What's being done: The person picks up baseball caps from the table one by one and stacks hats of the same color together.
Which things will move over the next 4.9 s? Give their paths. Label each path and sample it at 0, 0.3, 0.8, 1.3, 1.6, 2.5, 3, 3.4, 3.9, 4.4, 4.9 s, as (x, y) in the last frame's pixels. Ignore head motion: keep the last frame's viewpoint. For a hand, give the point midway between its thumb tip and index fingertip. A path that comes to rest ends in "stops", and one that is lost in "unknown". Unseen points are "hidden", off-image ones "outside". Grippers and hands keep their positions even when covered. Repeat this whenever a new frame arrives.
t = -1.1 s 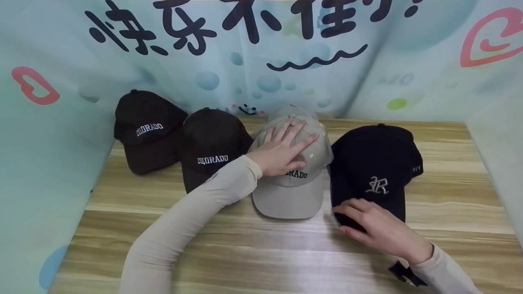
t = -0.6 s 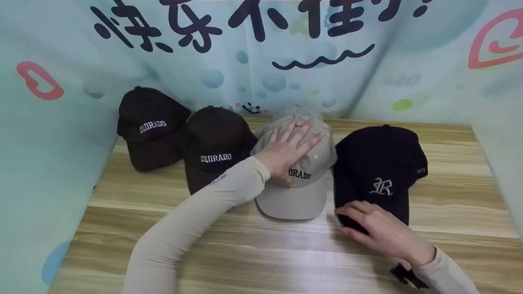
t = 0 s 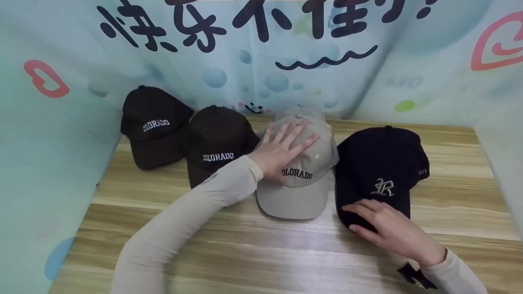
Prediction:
dark brown COLORADO baseball cap: (155, 127) (155, 127) (155, 127) (155, 125) (150, 133) (147, 144) (146, 144) (139, 144) (122, 140) (125, 157) (142, 156)
left hand: (302, 154) (271, 128) (193, 104) (165, 109) (157, 115) (132, 105) (117, 101) (108, 97) (107, 93) (121, 108) (133, 118)
right hand: (344, 212) (348, 210) (355, 207) (364, 206) (374, 204) stops

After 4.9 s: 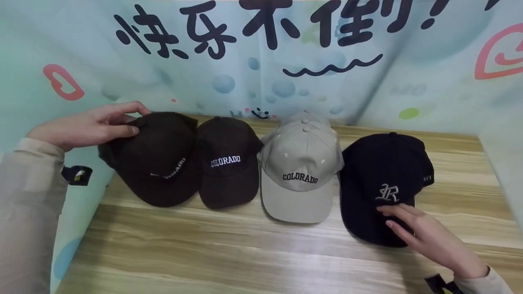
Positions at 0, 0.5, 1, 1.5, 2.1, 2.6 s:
dark brown COLORADO baseball cap: (155, 158) (203, 167) (223, 169) (225, 169) (224, 169) hidden
left hand: (146, 121) (193, 134) (215, 125) (220, 128) (237, 156) unknown

